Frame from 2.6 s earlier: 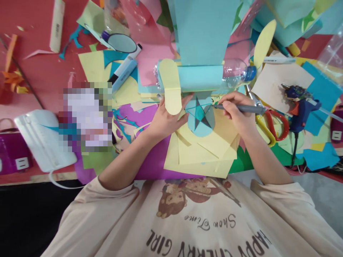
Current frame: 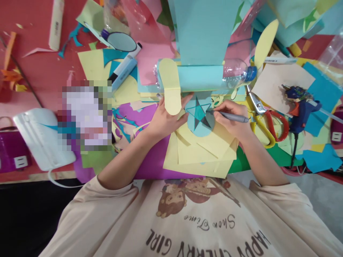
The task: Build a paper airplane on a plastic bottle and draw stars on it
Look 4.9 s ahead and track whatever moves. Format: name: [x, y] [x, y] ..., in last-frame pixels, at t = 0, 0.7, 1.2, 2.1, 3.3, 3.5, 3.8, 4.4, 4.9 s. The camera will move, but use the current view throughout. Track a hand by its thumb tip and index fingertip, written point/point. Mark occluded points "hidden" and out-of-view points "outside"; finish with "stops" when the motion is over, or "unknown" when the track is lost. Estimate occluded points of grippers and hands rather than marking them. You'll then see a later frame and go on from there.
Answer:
right hand: [213, 114]/[216, 116] [208, 112]/[209, 110] [209, 113]/[210, 114] [213, 115]/[214, 116] [212, 113]/[215, 115] [212, 112]/[214, 113] [208, 112]/[209, 111] [215, 109]/[217, 110] [209, 112]/[209, 111]

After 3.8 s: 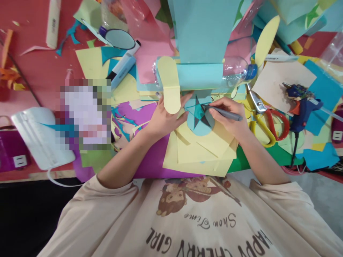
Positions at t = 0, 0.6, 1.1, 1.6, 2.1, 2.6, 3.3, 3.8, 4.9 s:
gray marker pen: [223, 112] [231, 110] [224, 113] [223, 113] [228, 114] [223, 112] [230, 111] [227, 114] [225, 112]
right hand: [208, 111]/[209, 110] [214, 108]/[217, 109] [209, 111]/[209, 110] [208, 112]/[209, 110] [212, 113]/[214, 114] [209, 111]/[209, 110] [214, 108]/[216, 109] [211, 112]/[213, 113] [210, 110]/[211, 110]

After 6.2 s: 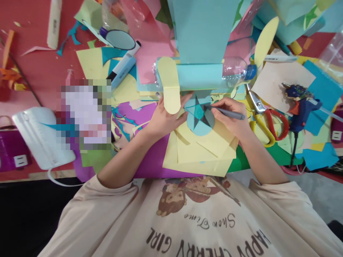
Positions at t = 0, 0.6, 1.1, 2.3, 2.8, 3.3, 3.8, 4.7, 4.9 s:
gray marker pen: [226, 113] [226, 113] [230, 112] [206, 113] [214, 112] [217, 111] [217, 114] [208, 114] [209, 114]
right hand: [211, 110]/[212, 110] [211, 111]/[212, 111] [213, 109]/[216, 111] [194, 115]/[194, 113] [201, 111]/[202, 112] [203, 109]/[206, 111] [203, 114]/[206, 117] [195, 115]/[194, 114] [197, 116]/[198, 116]

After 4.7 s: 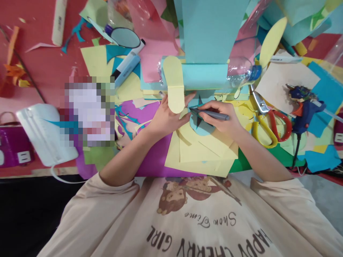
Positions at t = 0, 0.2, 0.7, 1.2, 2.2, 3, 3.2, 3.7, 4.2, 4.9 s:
gray marker pen: [211, 114] [213, 114] [220, 115] [211, 113] [211, 113] [214, 112] [214, 112] [216, 112] stops
right hand: [199, 115]/[198, 114] [201, 115]/[201, 115] [205, 115]/[208, 117] [199, 115]/[198, 113] [199, 114]/[198, 113] [202, 113]/[201, 113] [202, 113]/[202, 114] [203, 112]/[204, 113] [204, 111]/[206, 113] [204, 109]/[207, 111]

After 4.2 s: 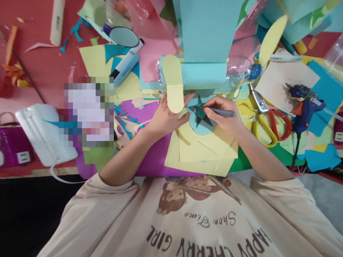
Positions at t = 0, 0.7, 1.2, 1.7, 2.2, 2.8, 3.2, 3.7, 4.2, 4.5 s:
gray marker pen: [217, 111] [218, 111] [218, 111] [222, 111] [220, 109] [221, 109] [220, 111] [219, 112] [227, 109] [282, 95]
right hand: [203, 110]/[205, 112] [204, 109]/[206, 111] [204, 109]/[206, 112] [206, 106]/[208, 109] [206, 107]/[206, 111] [207, 107]/[206, 110] [206, 111]/[207, 115] [204, 111]/[205, 116] [210, 108]/[211, 113] [287, 80]/[258, 74]

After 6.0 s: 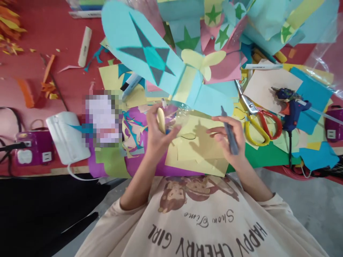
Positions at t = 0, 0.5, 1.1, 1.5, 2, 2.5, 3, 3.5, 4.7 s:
gray marker pen: [229, 132] [270, 128] [236, 119] [221, 111] [220, 111] [225, 107] [216, 107] [205, 110] [214, 107]
plastic bottle airplane with paper wings: [188, 89] [211, 90] [198, 82] [193, 85] stops
left hand: [178, 126]/[162, 103] [177, 96]/[176, 85] [155, 86]/[146, 63] [159, 90]/[146, 67] [190, 114]/[192, 100] [193, 119]/[193, 101] [192, 119]/[193, 101] [191, 117]/[193, 103] [193, 119]/[192, 101]
right hand: [214, 137]/[219, 120] [287, 139]/[274, 113] [249, 122]/[226, 98] [226, 110]/[208, 93] [226, 107]/[207, 101] [227, 102]/[210, 99] [198, 109]/[200, 108] [190, 112]/[192, 114] [202, 110]/[207, 112]

